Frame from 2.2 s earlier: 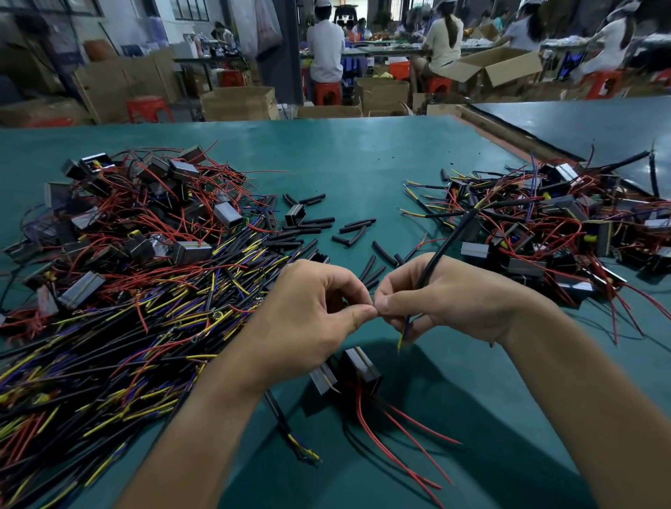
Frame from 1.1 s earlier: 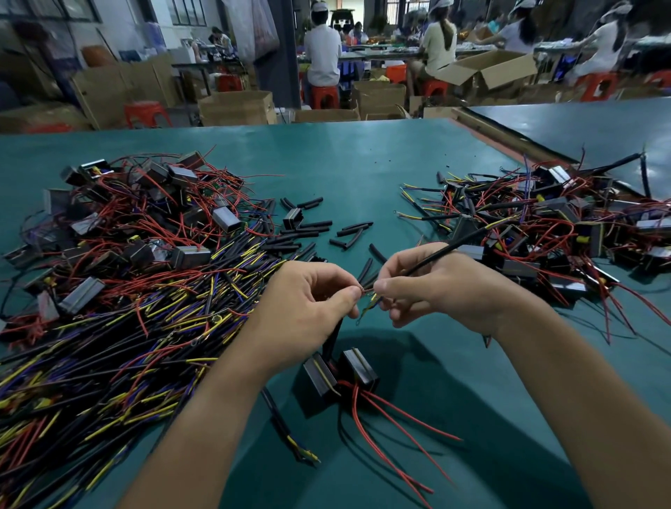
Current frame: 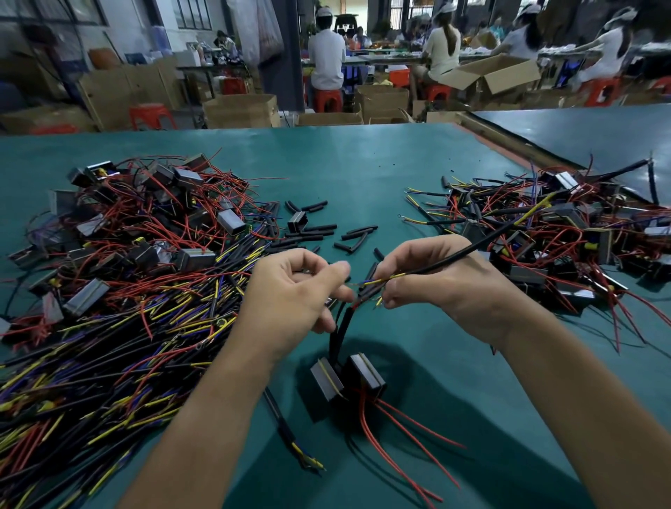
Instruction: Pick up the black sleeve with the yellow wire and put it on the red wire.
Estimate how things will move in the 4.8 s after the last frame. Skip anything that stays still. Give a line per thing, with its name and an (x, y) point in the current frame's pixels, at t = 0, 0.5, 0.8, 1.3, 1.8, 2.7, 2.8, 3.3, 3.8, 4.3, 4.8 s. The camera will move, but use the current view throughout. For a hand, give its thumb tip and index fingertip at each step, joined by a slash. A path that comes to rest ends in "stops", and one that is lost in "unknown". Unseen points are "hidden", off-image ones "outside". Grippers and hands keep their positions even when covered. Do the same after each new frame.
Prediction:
black sleeved cable with yellow and purple wires: (463, 252) (463, 248) (464, 249) (456, 254) (431, 238) (423, 239) (424, 240) (440, 245) (442, 245) stops
left hand: (344, 267)/(333, 281) (349, 311)/(362, 308) (357, 315)/(354, 297) (354, 308)/(356, 310) (360, 297)/(348, 312) (355, 316)/(342, 303) (350, 319)/(346, 306) (347, 318)/(346, 310) (357, 312)/(346, 299) (360, 311)/(347, 299) (361, 307)/(353, 299)
right hand: (385, 291)/(381, 283) (385, 284)/(380, 278) (387, 287)/(380, 280) (386, 299)/(378, 292) (375, 289)/(367, 282) (374, 285)/(373, 289) (374, 286)/(375, 289) (380, 294)/(378, 291) (373, 294)/(369, 295) (366, 298)/(366, 304) (365, 293)/(368, 302)

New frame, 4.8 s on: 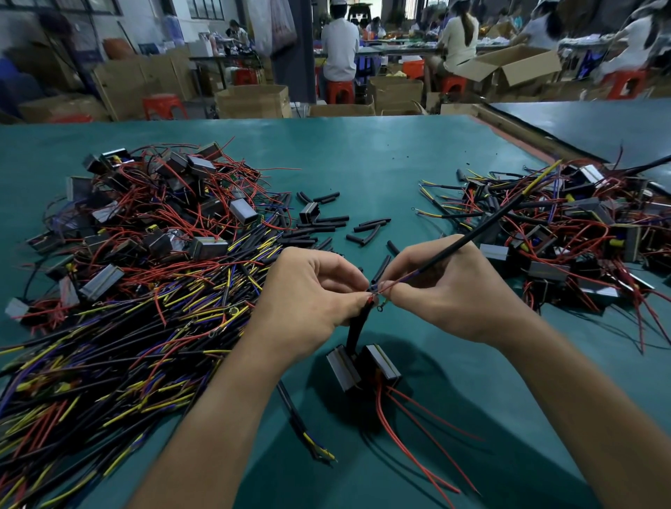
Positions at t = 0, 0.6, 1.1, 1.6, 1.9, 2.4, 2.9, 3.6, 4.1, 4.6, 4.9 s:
black sleeved cable with yellow and purple wires: (469, 237) (472, 240) (464, 240) (462, 238) (472, 237) (488, 228) (494, 233) (505, 244) (488, 246) (488, 245) (483, 251)
pair of metal modules with sleeved red wires: (364, 366) (365, 368) (369, 367) (370, 355) (378, 343) (393, 360) (389, 370) (378, 375) (369, 369) stops
left hand: (377, 299)/(368, 290) (376, 299)/(371, 299) (371, 293)/(375, 295) (374, 284)/(374, 285) (376, 274)/(377, 273) (395, 285)/(392, 284) (384, 295)/(386, 294) (379, 289)/(384, 287) (377, 288)/(384, 301) (376, 288)/(380, 307) (370, 285)/(376, 309)
right hand: (381, 285)/(384, 294) (382, 290)/(379, 296) (378, 290)/(378, 294) (377, 285)/(383, 292) (378, 278)/(386, 287) (390, 283)/(396, 281) (386, 286)/(388, 285) (391, 283)/(381, 288) (383, 292)/(385, 294) (382, 290)/(386, 297) (388, 296)/(393, 292)

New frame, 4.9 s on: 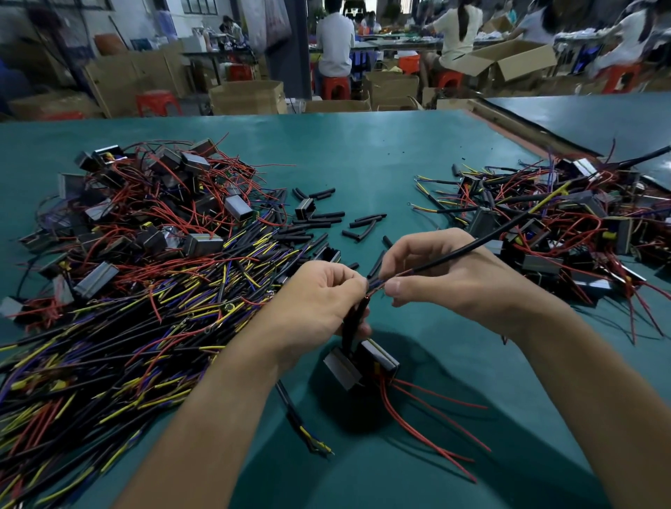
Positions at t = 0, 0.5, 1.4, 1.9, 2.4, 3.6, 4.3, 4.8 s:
black sleeved cable with yellow and purple wires: (474, 245) (479, 245) (478, 246) (467, 250) (480, 249) (459, 248) (456, 251) (459, 256)
left hand: (363, 280)/(369, 304) (368, 318)/(361, 307) (382, 317)/(373, 315) (373, 321)/(360, 323) (385, 306)/(375, 305) (393, 299)/(381, 290) (357, 315)/(351, 292) (354, 323)/(351, 293)
right hand: (381, 290)/(385, 286) (382, 279)/(392, 290) (381, 281)/(391, 290) (378, 283)/(388, 291) (376, 286)/(387, 296) (383, 278)/(388, 280) (385, 277)/(389, 287) (382, 289)/(386, 298)

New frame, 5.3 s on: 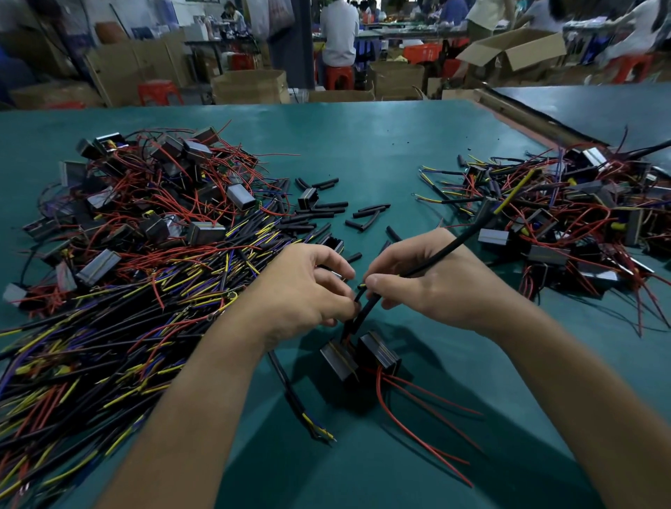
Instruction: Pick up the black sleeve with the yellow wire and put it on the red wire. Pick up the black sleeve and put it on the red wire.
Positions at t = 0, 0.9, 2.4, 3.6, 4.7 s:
black sleeved cable with yellow and purple wires: (455, 244) (473, 236) (433, 203) (391, 112) hidden
pair of metal modules with sleeved red wires: (361, 357) (365, 348) (366, 349) (467, 239) (542, 183)
left hand: (355, 311)/(354, 281) (372, 293)/(346, 272) (374, 274)/(351, 261) (354, 248)/(337, 226) (331, 292)/(329, 294)
right hand: (365, 276)/(366, 284) (374, 277)/(377, 281) (385, 241)/(396, 249) (422, 182)/(433, 201) (326, 236)/(308, 222)

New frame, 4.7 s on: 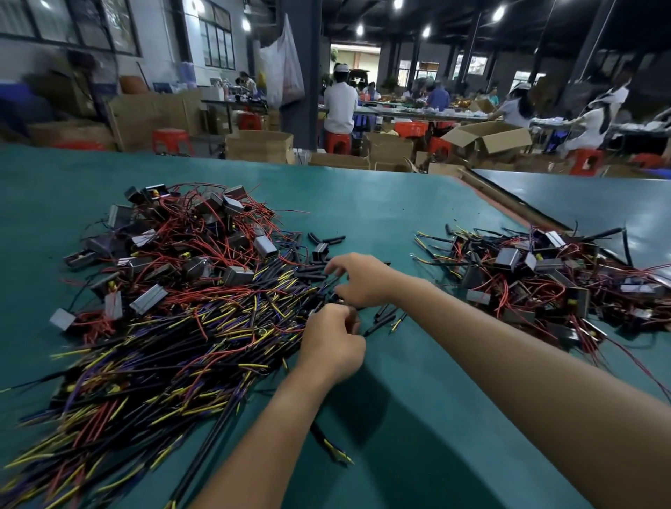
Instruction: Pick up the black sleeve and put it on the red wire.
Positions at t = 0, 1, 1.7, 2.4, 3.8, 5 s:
black sleeved cable with yellow and purple wires: hidden hidden hidden (311, 296) (343, 325) (317, 303)
small open black and silver module: hidden hidden hidden (341, 303) (363, 327) (365, 326)
left hand: (346, 336)/(347, 337) (350, 341)/(352, 347) (347, 308)/(342, 301) (298, 274)/(309, 285) (356, 319)/(354, 321) (311, 289)/(284, 264)
right hand: (341, 287)/(326, 274) (311, 308)/(295, 305) (346, 266)/(339, 258) (351, 306)/(346, 303) (361, 297)/(356, 305) (426, 272)/(449, 247)

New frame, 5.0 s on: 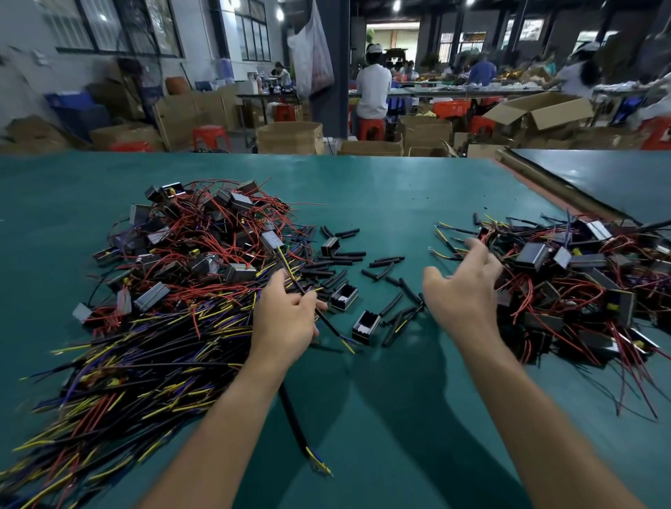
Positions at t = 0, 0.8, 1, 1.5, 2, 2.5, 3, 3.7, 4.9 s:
black sleeved cable with yellow and purple wires: (311, 302) (294, 323) (294, 323) (294, 323) (294, 323) hidden hidden hidden hidden
small open black and silver module: (366, 326) (360, 335) (358, 337) (358, 334) (356, 339) (357, 336) (358, 334) (358, 334) hidden
gray metal module with red wires: (240, 273) (253, 226) (257, 212) (269, 173) hidden hidden hidden hidden hidden
left hand: (308, 287)/(283, 261) (276, 276)/(265, 246) (246, 276)/(241, 261) (274, 163)/(269, 163) (232, 280)/(239, 258) (218, 233)/(221, 234) (180, 247)/(180, 219) (230, 234)/(227, 249) (299, 251)/(294, 272)
right hand: (433, 270)/(462, 241) (363, 316)/(364, 319) (359, 320)/(359, 322) (362, 318)/(360, 324) (358, 323)/(356, 332) (313, 284)/(326, 273) (419, 216)/(456, 196) (377, 300)/(368, 301) (299, 314)/(286, 326)

